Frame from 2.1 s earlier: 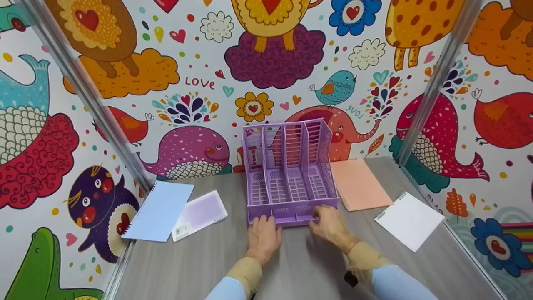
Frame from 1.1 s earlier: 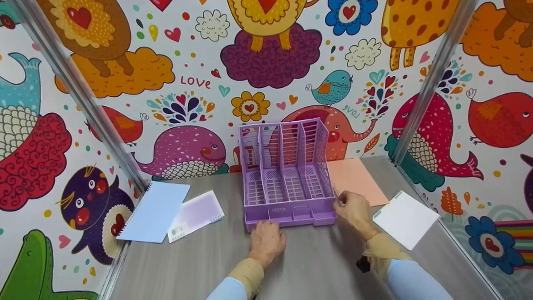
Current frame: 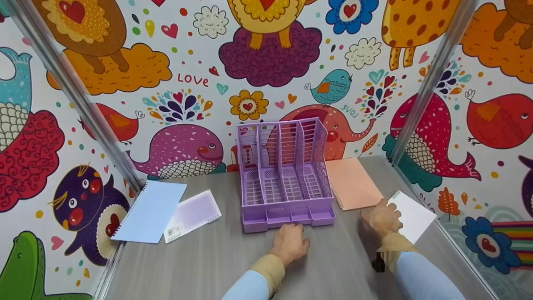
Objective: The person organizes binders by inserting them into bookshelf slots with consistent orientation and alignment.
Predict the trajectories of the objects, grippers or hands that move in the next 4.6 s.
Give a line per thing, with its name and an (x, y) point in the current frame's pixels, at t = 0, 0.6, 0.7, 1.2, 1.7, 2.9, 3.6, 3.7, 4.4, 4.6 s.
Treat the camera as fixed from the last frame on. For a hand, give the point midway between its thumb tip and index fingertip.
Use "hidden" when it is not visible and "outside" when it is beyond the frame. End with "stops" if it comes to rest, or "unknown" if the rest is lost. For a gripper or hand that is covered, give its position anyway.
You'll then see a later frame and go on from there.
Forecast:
left hand: (303, 241) (305, 243) (306, 243) (310, 239) (313, 240) (319, 239) (321, 239) (322, 238) (330, 239) (330, 237)
right hand: (373, 213) (376, 218) (376, 219) (379, 225) (376, 228) (383, 226) (389, 230) (389, 232) (398, 229) (400, 231)

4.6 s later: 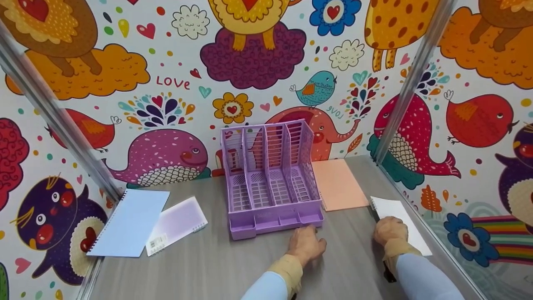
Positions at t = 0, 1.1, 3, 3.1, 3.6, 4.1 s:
small white spiral notebook: (401, 223) (369, 193) (315, 167) (314, 166) (312, 154) (311, 154)
left hand: (320, 240) (331, 217) (320, 173) (318, 170) (317, 165) (305, 168)
right hand: (387, 230) (377, 209) unknown

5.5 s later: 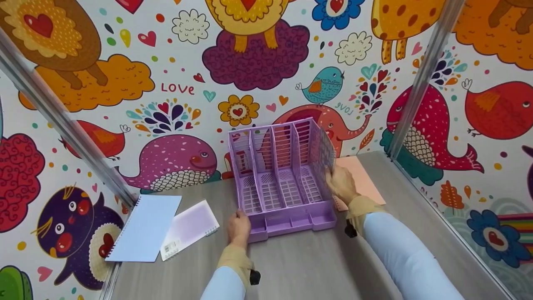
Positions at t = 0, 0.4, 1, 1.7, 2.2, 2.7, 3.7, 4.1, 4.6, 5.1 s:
left hand: (240, 216) (241, 217) (243, 219) (241, 220) (242, 219) (243, 219) (243, 220) (243, 220) (239, 220) (232, 232)
right hand: (327, 172) (326, 170) (324, 167) (325, 175) (323, 171) (322, 168) (325, 184) (326, 185) (315, 182) (278, 204)

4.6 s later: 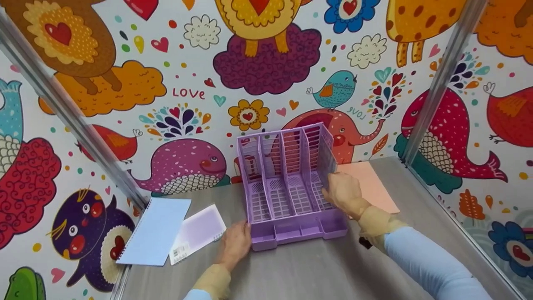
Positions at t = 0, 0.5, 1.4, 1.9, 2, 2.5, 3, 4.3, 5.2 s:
left hand: (248, 225) (240, 238) (212, 248) (203, 253) (202, 255) (196, 255) (197, 259) (199, 263) (204, 269)
right hand: (326, 188) (287, 210) (250, 241) (238, 257) (237, 257) (231, 254) (229, 250) (226, 240) (228, 229)

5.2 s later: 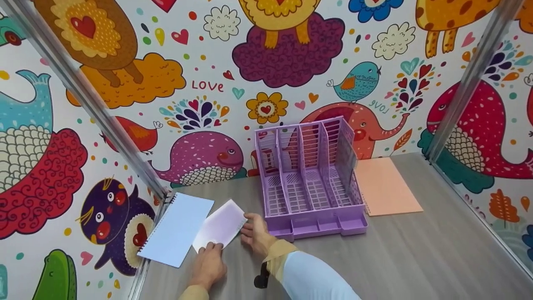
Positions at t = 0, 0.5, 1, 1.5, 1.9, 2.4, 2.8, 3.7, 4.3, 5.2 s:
small lavender and white notebook: (220, 227) (222, 227) (221, 227) (222, 227) (222, 225) (220, 217) (223, 213) (227, 200) (230, 189) (239, 175)
left hand: (220, 259) (223, 261) (224, 266) (229, 253) (219, 246) (215, 241) (217, 238) (235, 223) (242, 212) (251, 201)
right hand: (244, 222) (244, 221) (243, 219) (241, 228) (238, 227) (230, 221) (225, 221) (229, 214) (232, 203) (243, 194)

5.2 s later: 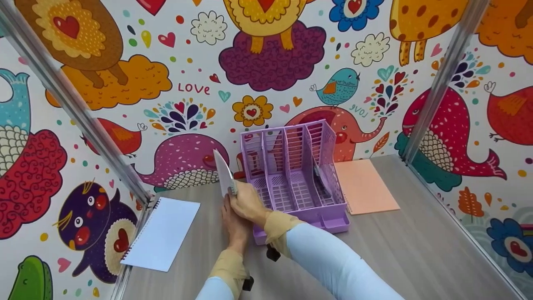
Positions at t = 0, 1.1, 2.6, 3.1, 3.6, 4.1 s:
small lavender and white notebook: (225, 177) (255, 171) (312, 140) (334, 138) (329, 152) (325, 160)
left hand: (237, 203) (257, 217) stops
right hand: (229, 195) (257, 183) (316, 147) (336, 146) (331, 164) (328, 168)

